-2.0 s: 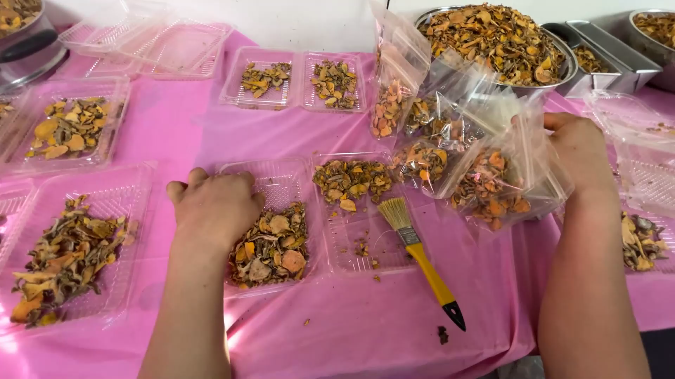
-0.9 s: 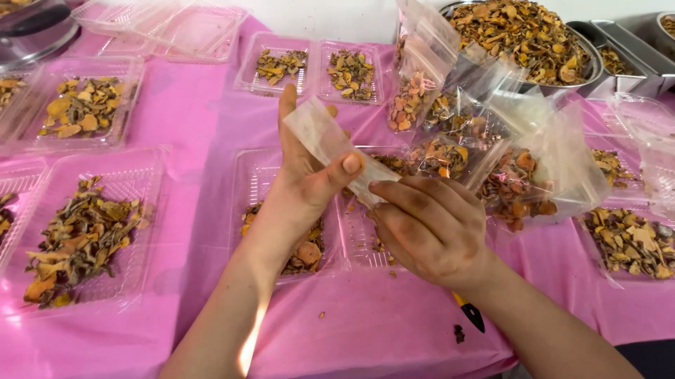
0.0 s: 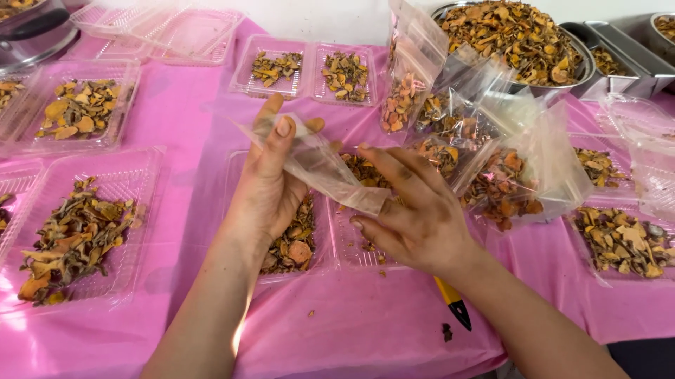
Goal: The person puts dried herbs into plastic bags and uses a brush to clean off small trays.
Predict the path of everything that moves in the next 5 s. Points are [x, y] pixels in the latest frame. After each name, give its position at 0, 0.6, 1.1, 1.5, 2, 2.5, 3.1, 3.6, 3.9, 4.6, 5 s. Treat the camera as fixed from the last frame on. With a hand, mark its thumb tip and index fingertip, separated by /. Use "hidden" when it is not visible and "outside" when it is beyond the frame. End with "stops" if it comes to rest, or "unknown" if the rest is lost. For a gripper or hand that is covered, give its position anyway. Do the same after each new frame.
small clear zip bag: [314, 163] [390, 105] [376, 174] [350, 165] [377, 152] [375, 164] [312, 135] [325, 151] [337, 165] [347, 167] [345, 164]
bunch of dried herb slices: [364, 171] [364, 171] hidden hidden hidden hidden [349, 179] [363, 184] [381, 157] [386, 151] [375, 154]
left hand: [289, 125]/[282, 95] [344, 142]/[265, 83] [393, 206]/[370, 128] [398, 194]/[393, 141] [382, 186]/[354, 119] [406, 192]/[366, 130] [345, 164]/[284, 97] [350, 186]/[309, 118] [352, 196]/[326, 135] [363, 202]/[336, 139] [364, 196]/[335, 132]
right hand: [353, 213]/[355, 187] [401, 165]/[416, 111] [386, 208]/[359, 182] [370, 208]/[348, 186] [386, 179]/[366, 161] [410, 180]/[365, 154] [343, 194]/[344, 166] [356, 186]/[352, 166] [364, 170]/[357, 146] [369, 170]/[360, 134] [374, 164]/[360, 126]

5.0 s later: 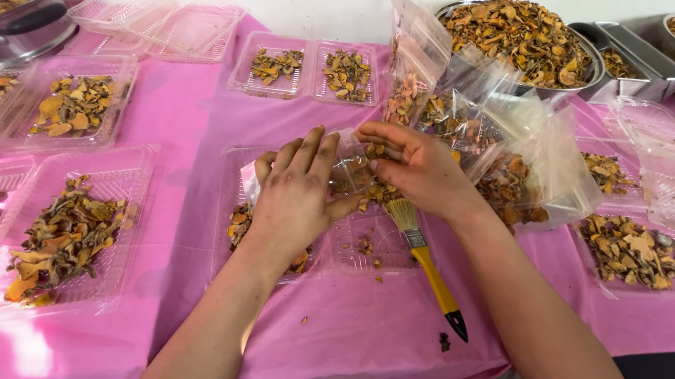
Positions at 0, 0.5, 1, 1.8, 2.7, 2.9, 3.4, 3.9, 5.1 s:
small clear zip bag: [342, 168] [347, 167] [345, 158] [305, 126] [338, 166] [338, 167] [345, 171] [343, 169] [347, 154]
bunch of dried herb slices: [371, 160] [355, 174] [341, 172] [288, 155] [372, 149] [374, 153] [371, 167] [350, 173] [346, 164]
left hand: [361, 201]/[332, 136] [375, 200]/[336, 128] [381, 196]/[329, 121] [349, 163]/[283, 87] [357, 202]/[331, 141] [357, 202]/[331, 139] [359, 208]/[341, 144] [360, 206]/[333, 139] [382, 194]/[325, 107]
right hand: [371, 169]/[358, 130] [369, 155]/[366, 126] [399, 130]/[410, 115] [373, 171]/[351, 158] [367, 153]/[365, 132] [362, 163]/[361, 136] [374, 179]/[355, 152] [386, 169]/[358, 133] [397, 165]/[388, 102]

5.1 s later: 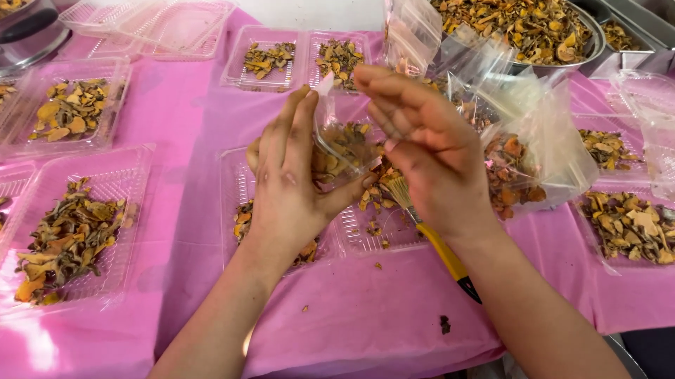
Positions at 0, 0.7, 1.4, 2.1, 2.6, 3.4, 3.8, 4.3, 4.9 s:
small clear zip bag: [337, 142] [254, 126] [255, 133] [243, 145] [281, 233] [349, 102] [322, 109] [316, 135] [325, 158]
yellow-handled brush: [435, 238] [435, 238] [403, 225] [246, 232] stops
bunch of dried herb slices: [337, 153] [262, 147] [259, 148] [241, 166] [266, 253] [325, 128] [311, 129] [337, 159] [357, 182]
left hand: [375, 181]/[312, 96] [260, 113]/[226, 75] [243, 109]/[221, 69] [238, 133]/[262, 89] [233, 218]/[341, 153] [390, 147]/[375, 41] [356, 137]/[305, 74] [338, 169]/[313, 96] [341, 193]/[321, 132]
right hand: [387, 150]/[372, 86] [397, 204]/[388, 174] [375, 162]/[355, 145] [345, 199]/[350, 138] [366, 184]/[368, 159] [360, 185]/[351, 151] [347, 190]/[333, 163] [373, 208]/[344, 168] [375, 182]/[361, 172]

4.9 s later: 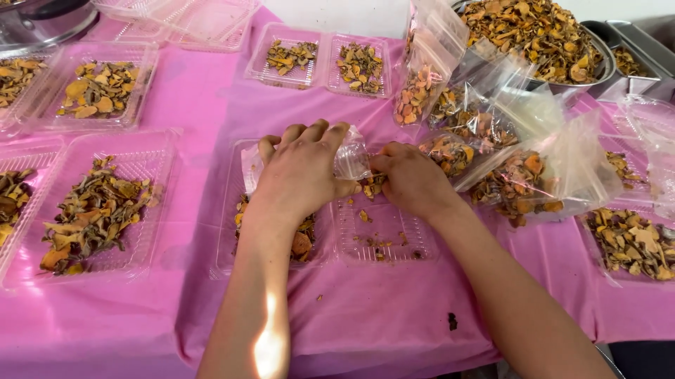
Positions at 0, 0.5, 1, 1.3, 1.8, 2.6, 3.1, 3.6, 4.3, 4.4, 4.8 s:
small clear zip bag: [346, 156] [372, 157] [373, 153] [366, 148] [374, 136] [311, 130] [338, 152] [332, 150] [345, 150] [343, 150] [335, 150]
bunch of dried herb slices: [371, 183] [393, 149] [383, 153] [370, 154] [372, 144] [308, 137] [338, 147] [331, 150] [343, 152] [341, 153] [334, 152]
left hand: [359, 191]/[343, 130] [376, 196]/[370, 136] [384, 187]/[367, 127] [383, 177]/[359, 118] [409, 165]/[371, 97] [280, 81]/[324, 69] [350, 87]/[339, 109] [326, 90]/[328, 108] [351, 93]/[340, 113] [350, 91]/[339, 113] [347, 85]/[338, 108]
right hand: [388, 185]/[375, 174] [397, 163]/[385, 130] [396, 160]/[387, 116] [395, 156]/[382, 112] [409, 126]/[407, 93] [345, 195]/[338, 154] [379, 169]/[373, 159] [376, 181]/[379, 180] [388, 202]/[375, 179] [388, 200]/[374, 184] [385, 185]/[378, 190]

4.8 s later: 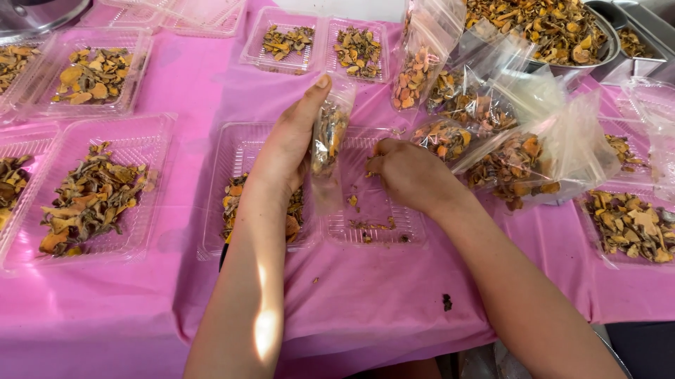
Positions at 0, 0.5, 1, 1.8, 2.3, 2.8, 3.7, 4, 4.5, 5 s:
small clear zip bag: [329, 135] [342, 87] [362, 101] [346, 151] [339, 155] stops
bunch of dried herb slices: [328, 137] [333, 105] [357, 119] [345, 154] [337, 158] stops
left hand: [339, 66]/[333, 93] [376, 124]/[317, 34] [389, 133]/[350, 60] [370, 90]/[367, 108] [359, 111]/[338, 148] [357, 106]/[337, 145] [358, 106]/[339, 141] [356, 104]/[339, 141] [356, 104]/[337, 134] [354, 104]/[334, 135]
right hand: [382, 173]/[375, 178] [393, 150]/[375, 136] [376, 91]/[373, 57] [380, 190]/[367, 165] [383, 179]/[375, 177] [393, 176]/[381, 173] [380, 182]/[371, 179] [386, 205]/[365, 183] [381, 176]/[366, 167] [393, 176]/[374, 177]

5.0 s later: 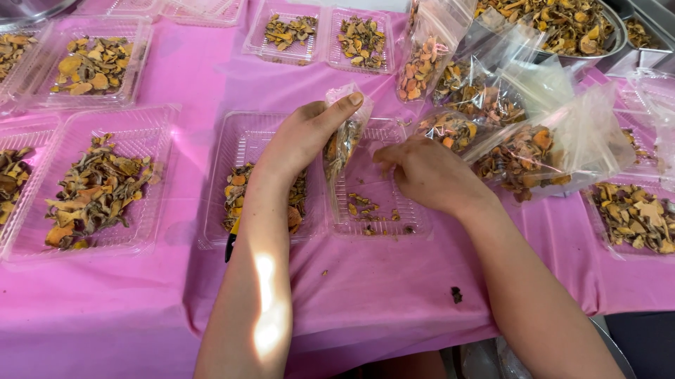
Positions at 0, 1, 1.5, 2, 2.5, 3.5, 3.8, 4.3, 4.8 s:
small clear zip bag: [342, 142] [336, 135] [338, 135] [337, 134] [336, 135] [338, 134] [338, 135] [351, 126] [376, 104]
bunch of dried herb slices: [339, 147] [335, 140] [337, 139] [336, 138] [335, 137] [337, 137] [337, 138] [348, 136] [369, 106]
left hand: [363, 93]/[340, 125] [357, 88]/[338, 123] [358, 87]/[339, 127] [357, 89]/[337, 122] [358, 86]/[336, 115] [352, 87]/[312, 123] [353, 87]/[309, 118] [365, 84]/[328, 113] [409, 143]/[373, 51]
right hand: [399, 167]/[380, 168] [389, 180]/[365, 172] [364, 188]/[353, 171] [363, 203]/[357, 204] [377, 220]/[356, 204] [397, 215]/[372, 213] [390, 213]/[378, 217] [382, 205]/[383, 210] [444, 83]/[433, 73]

